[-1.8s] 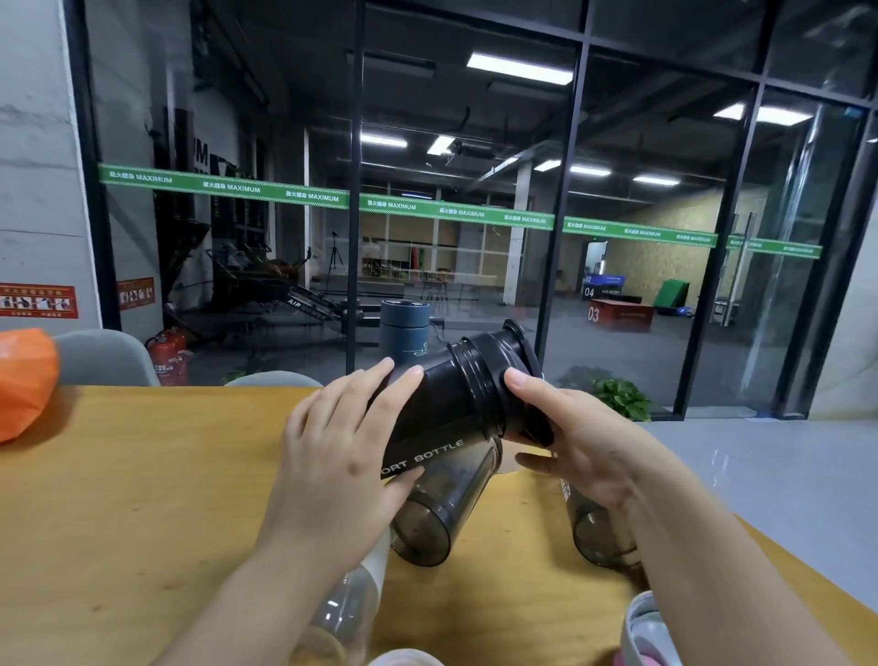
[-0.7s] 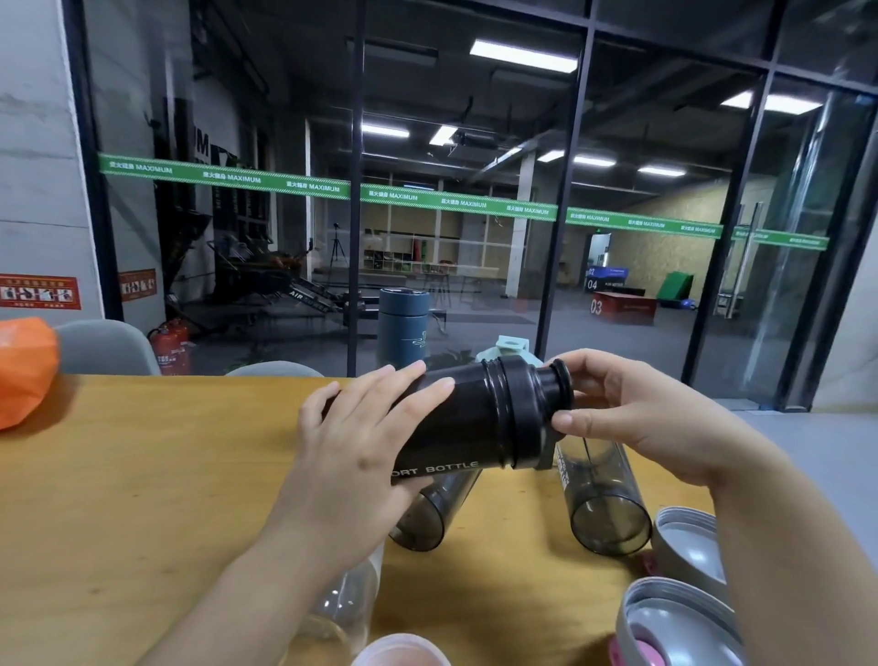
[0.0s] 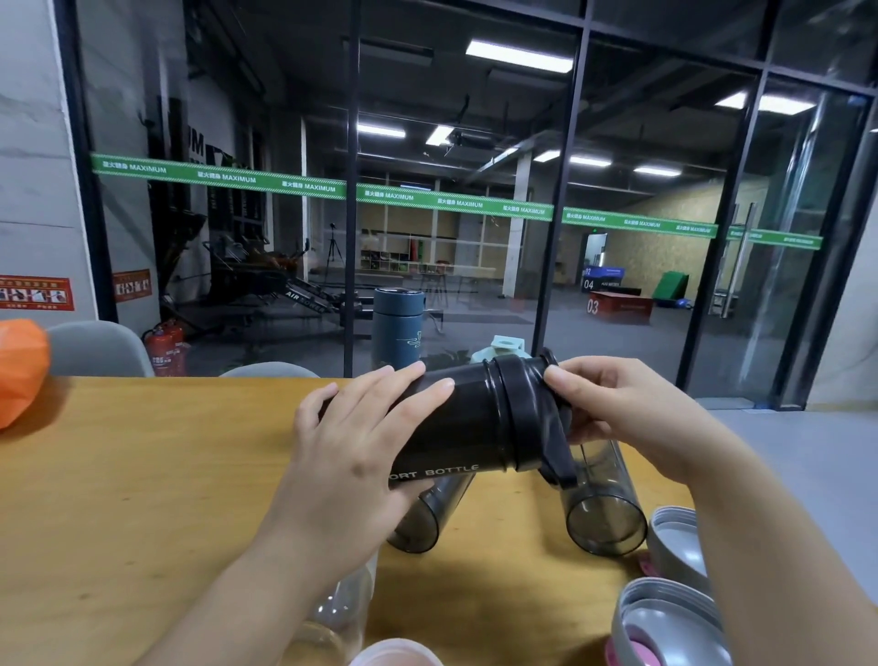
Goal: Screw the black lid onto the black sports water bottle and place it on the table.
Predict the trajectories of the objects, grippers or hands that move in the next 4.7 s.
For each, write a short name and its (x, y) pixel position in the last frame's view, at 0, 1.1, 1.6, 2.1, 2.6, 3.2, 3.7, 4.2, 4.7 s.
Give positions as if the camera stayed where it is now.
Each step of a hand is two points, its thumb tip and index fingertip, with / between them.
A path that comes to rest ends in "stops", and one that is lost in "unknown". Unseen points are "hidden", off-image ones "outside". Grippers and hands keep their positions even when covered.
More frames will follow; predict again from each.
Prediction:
black sports bottle: (428, 428) (424, 425) (432, 427) (427, 423) (423, 420) (410, 409) (417, 414) stops
black bottle lid: (534, 412) (527, 399) (538, 405) (529, 400) (525, 393) (507, 379) (513, 387) (528, 398) (522, 393)
left hand: (425, 489)/(439, 381) (428, 488)/(432, 375) (425, 489)/(442, 377) (422, 489)/(434, 376) (428, 487)/(431, 371) (414, 476)/(415, 360) (426, 471)/(423, 359) (421, 481)/(432, 369) (431, 468)/(427, 362)
right hand: (547, 385)/(525, 389) (538, 400)/(515, 353) (538, 346)/(551, 418) (544, 395)/(530, 388) (536, 355)/(532, 383) (548, 363)/(534, 322) (542, 409)/(516, 352) (532, 331)/(531, 383) (544, 322)/(524, 381)

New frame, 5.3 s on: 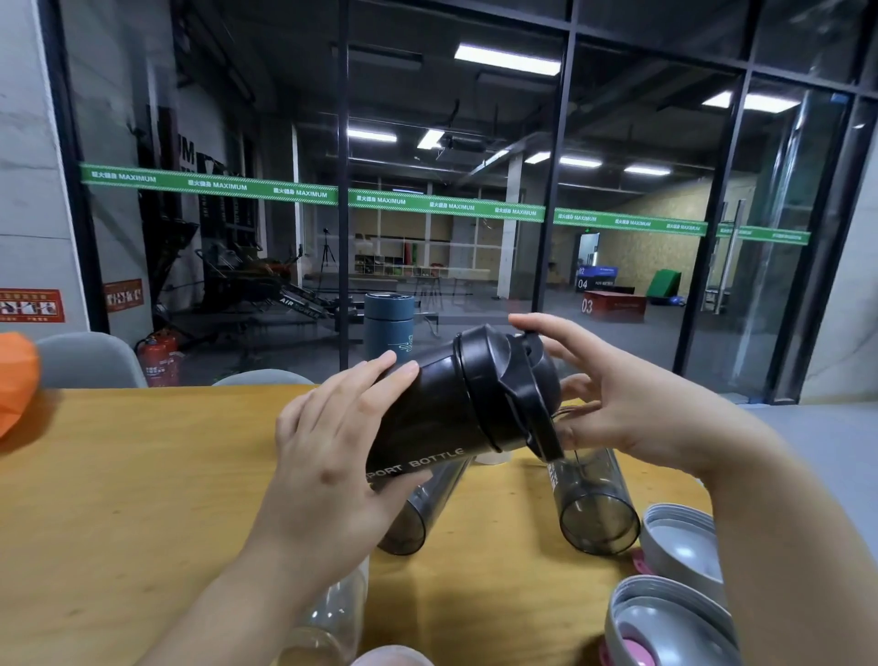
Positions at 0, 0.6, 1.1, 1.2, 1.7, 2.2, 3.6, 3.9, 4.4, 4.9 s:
black sports bottle: (405, 419) (407, 415) (410, 416) (412, 417) (413, 420) (394, 404) (393, 415) (387, 404) (333, 386) (269, 383)
black bottle lid: (506, 386) (502, 381) (508, 391) (509, 392) (511, 394) (480, 360) (480, 361) (471, 349) (352, 281) (249, 283)
glass cup with pale sleeve: (335, 603) (335, 603) (335, 603) (335, 603) (335, 603) (335, 603) (335, 603) (335, 603) (335, 603) (315, 594)
left hand: (431, 472)/(415, 361) (424, 464)/(412, 360) (411, 477)/(414, 368) (413, 478)/(415, 370) (410, 484)/(421, 371) (414, 454)/(388, 352) (424, 464)/(400, 354) (422, 449)/(385, 345) (376, 411)/(303, 333) (317, 384)/(232, 353)
right hand: (524, 451)/(500, 316) (500, 373)/(532, 395) (509, 338)/(514, 420) (509, 338)/(508, 377) (503, 332)/(507, 404) (474, 381)/(471, 286) (442, 340)/(472, 302) (571, 287)/(519, 289) (386, 453)/(386, 445) (291, 537)/(282, 504)

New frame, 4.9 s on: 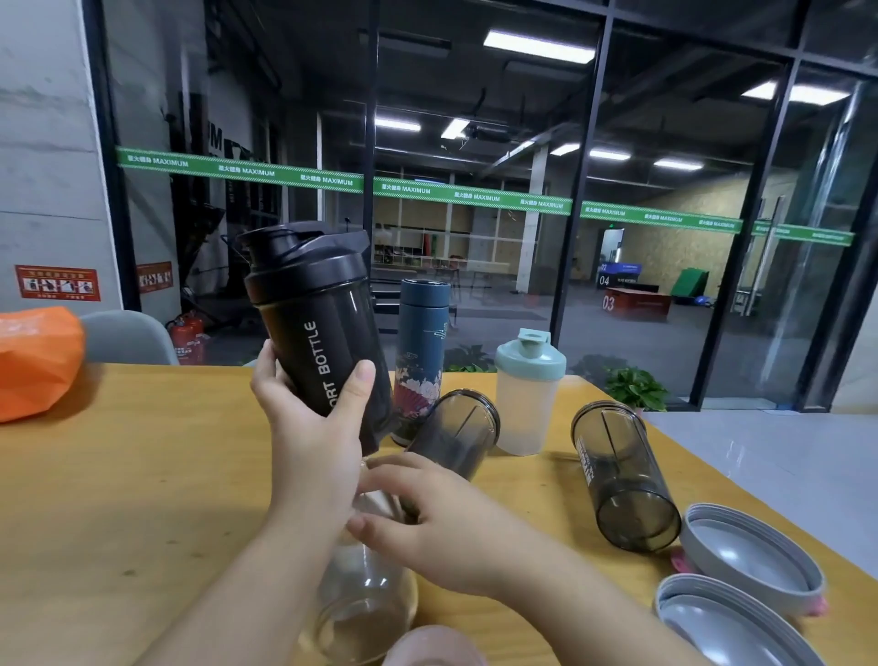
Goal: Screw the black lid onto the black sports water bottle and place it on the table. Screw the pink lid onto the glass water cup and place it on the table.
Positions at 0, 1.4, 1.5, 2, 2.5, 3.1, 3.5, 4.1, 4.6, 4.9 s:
black sports bottle: (329, 360) (303, 427) (305, 427) (305, 437) stops
black bottle lid: (306, 261) (303, 357) stops
glass cup with pale sleeve: (365, 570) (357, 559) (357, 561) (361, 564) (370, 574) (312, 585) (312, 574) (332, 495) (424, 415) (492, 448)
pink round lid: (435, 650) (435, 650) (435, 650) (435, 650) (435, 650) outside (432, 533) (532, 439) (594, 338) (589, 334)
left hand: (364, 366)/(282, 331) (327, 443)/(269, 403) (331, 443)/(263, 400) (285, 446)/(245, 421) (380, 572)/(427, 515) (369, 553)/(310, 523) (363, 550)/(297, 468) (301, 473)/(326, 471) (369, 403)/(423, 414) (429, 422)/(474, 439)
right hand: (340, 514)/(328, 481) (351, 515)/(338, 482) (352, 514)/(339, 482) (355, 513)/(343, 482) (390, 525)/(395, 485) (424, 634)/(448, 647) (452, 499)/(462, 515) (537, 424)/(524, 436) (639, 307)/(612, 326) (586, 303)/(585, 313)

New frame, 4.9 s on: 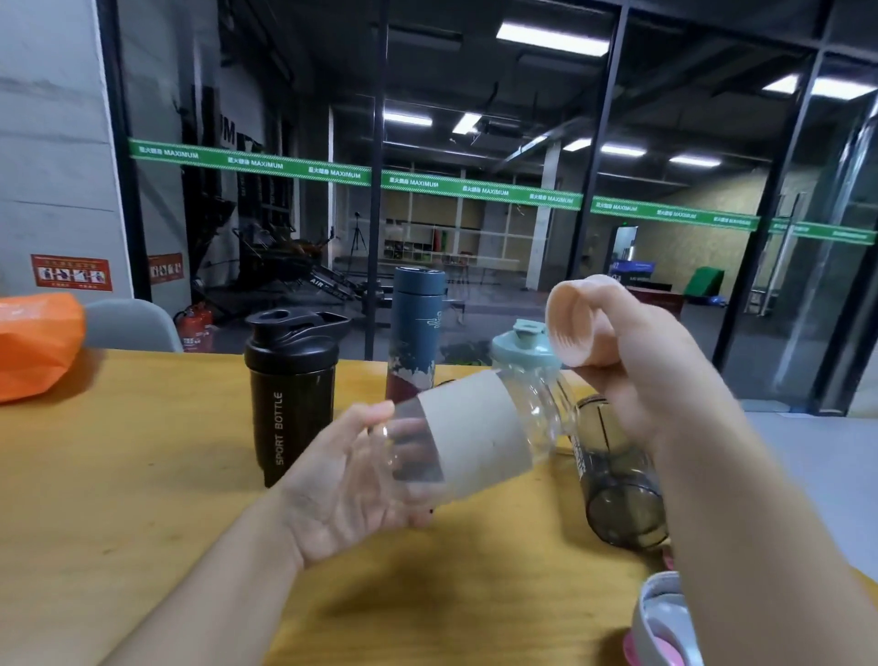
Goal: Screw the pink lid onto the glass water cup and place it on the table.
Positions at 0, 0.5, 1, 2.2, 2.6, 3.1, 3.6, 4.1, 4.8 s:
glass cup with pale sleeve: (469, 435) (412, 510) (416, 509) (420, 531) (424, 535) stops
pink round lid: (582, 323) (561, 379) (576, 457) (552, 494) (556, 507) (555, 512) (553, 501) (562, 518) (557, 514)
left hand: (409, 408)/(456, 427) (337, 470)/(403, 499) (334, 474)/(391, 480) (365, 488)/(424, 524) (386, 489)/(419, 513) (368, 489)/(418, 515) (365, 488)/(422, 502) (385, 500)/(415, 521) (367, 491)/(419, 513)
right hand: (576, 289)/(578, 301) (519, 367)/(534, 353) (564, 485)/(554, 394) (566, 565)/(526, 441) (560, 513)/(534, 452) (565, 538)/(532, 502) (563, 580)/(528, 455) (564, 494)/(554, 541) (567, 530)/(534, 489)

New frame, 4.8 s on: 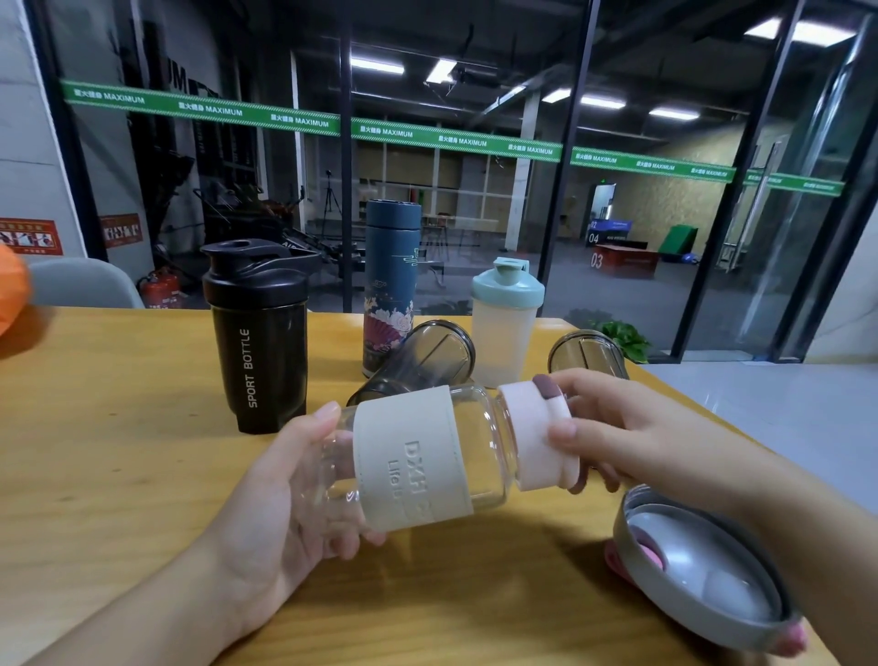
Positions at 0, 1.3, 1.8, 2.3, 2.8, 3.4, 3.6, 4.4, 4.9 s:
pink round lid: (539, 434) (528, 419) (535, 433) (531, 427) (530, 431) (532, 438) (532, 435) (531, 438) (526, 428)
right hand: (552, 435)/(516, 406) (543, 502)/(518, 342) (548, 402)/(535, 449) (542, 491)/(510, 372) (547, 448)/(508, 362) (543, 465)/(502, 399) (548, 415)/(536, 456) (535, 464)/(504, 403) (523, 519)/(507, 348)

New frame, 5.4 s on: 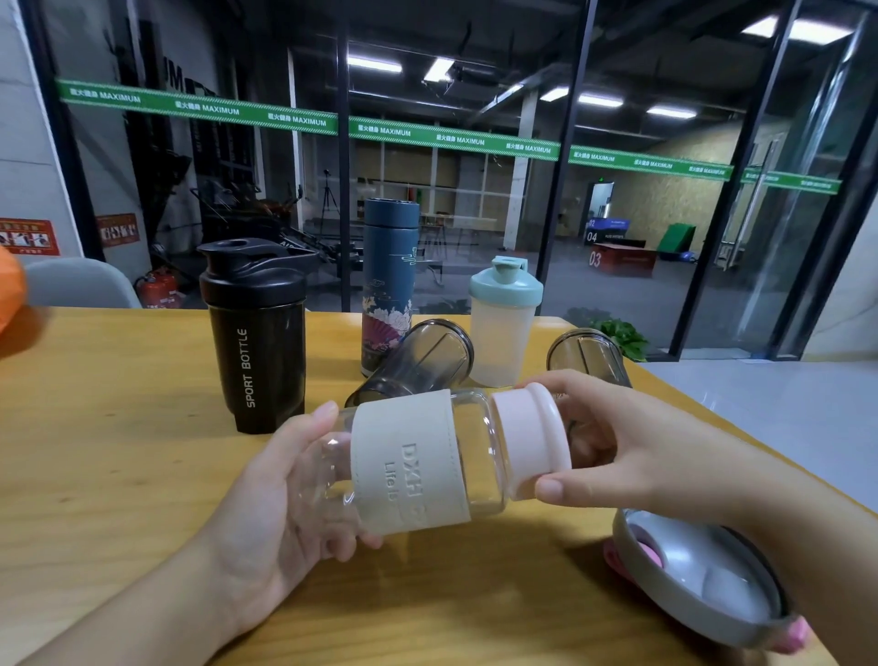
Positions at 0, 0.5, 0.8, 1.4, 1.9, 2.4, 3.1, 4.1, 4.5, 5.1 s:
glass cup with pale sleeve: (406, 461) (410, 462) (409, 462) (421, 455) (461, 438) (332, 415) (306, 412) (335, 432) (343, 430) (366, 400)
pink round lid: (531, 441) (530, 438) (536, 443) (557, 420) (546, 321) (362, 285) (325, 304) (347, 323) (349, 323) (368, 309)
smoky transparent shaker cup: (423, 361) (423, 361) (423, 361) (423, 361) (423, 361) (417, 375) (411, 387) (463, 404) (477, 385) (500, 340)
left hand: (343, 414)/(405, 445) (345, 416)/(401, 445) (343, 414)/(408, 435) (365, 432)/(417, 428) (469, 588)/(438, 419) (404, 474)/(301, 325) (357, 439)/(266, 338) (386, 462)/(304, 368) (385, 463)/(310, 369) (411, 433)/(336, 354)
right hand: (531, 500)/(502, 400) (527, 467)/(499, 392) (525, 527)/(497, 395) (544, 485)/(517, 381) (535, 363)/(521, 263) (331, 282)/(391, 214) (353, 357)/(367, 360) (433, 370)/(507, 366) (443, 364)/(503, 346) (479, 340)/(525, 299)

